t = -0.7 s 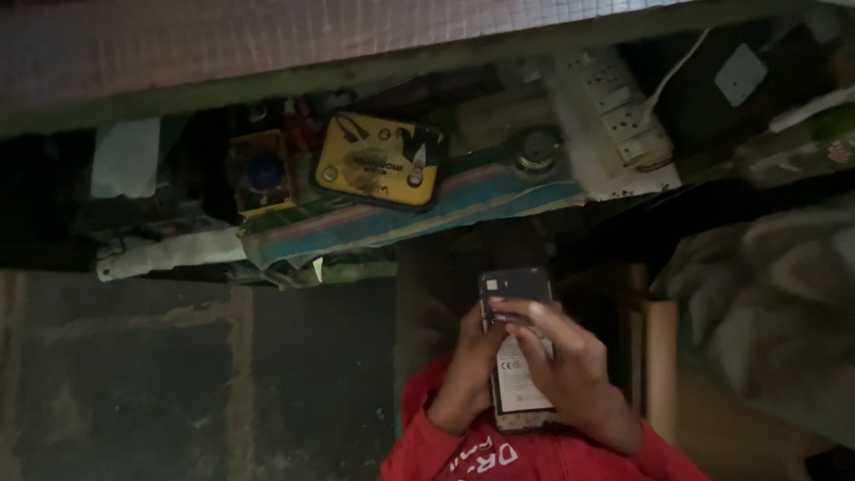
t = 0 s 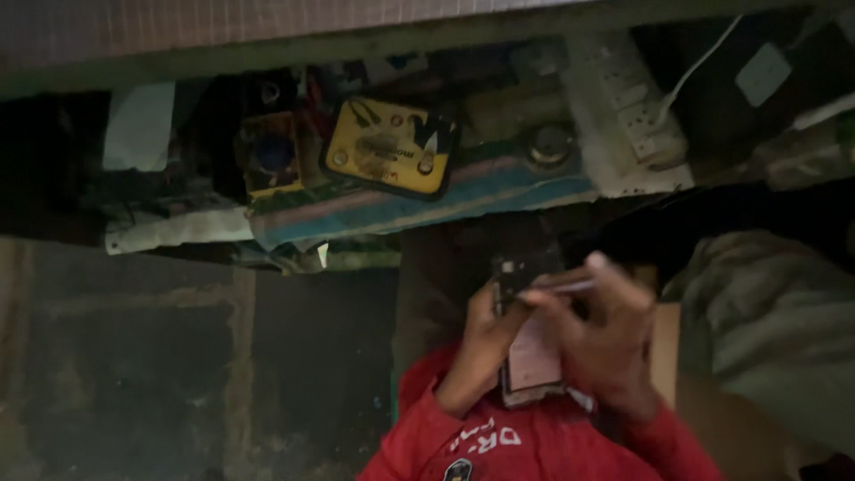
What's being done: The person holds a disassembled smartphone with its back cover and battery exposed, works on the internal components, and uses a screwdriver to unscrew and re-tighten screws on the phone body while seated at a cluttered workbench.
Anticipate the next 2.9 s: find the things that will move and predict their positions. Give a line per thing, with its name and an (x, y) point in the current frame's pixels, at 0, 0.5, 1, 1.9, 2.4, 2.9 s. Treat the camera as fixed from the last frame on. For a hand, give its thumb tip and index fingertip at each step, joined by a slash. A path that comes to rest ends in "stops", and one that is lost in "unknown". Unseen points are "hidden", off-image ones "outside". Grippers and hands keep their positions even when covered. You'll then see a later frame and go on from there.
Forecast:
opened smartphone with exposed battery: (529, 329) (515, 333) (479, 309) (492, 284) (474, 286) (457, 290)
small screwdriver: (566, 283) (571, 277) (511, 177) (468, 163) (468, 163) hidden
left hand: (530, 297)/(538, 285) (508, 354)/(533, 294) (488, 314)/(499, 276) (505, 307)/(508, 251) (491, 296)/(493, 251) (468, 294)/(469, 262)
right hand: (539, 299)/(597, 255) (549, 269)/(554, 272) (517, 201)/(514, 179) (537, 327)/(526, 338) (544, 296)/(539, 300) (508, 322)/(508, 326)

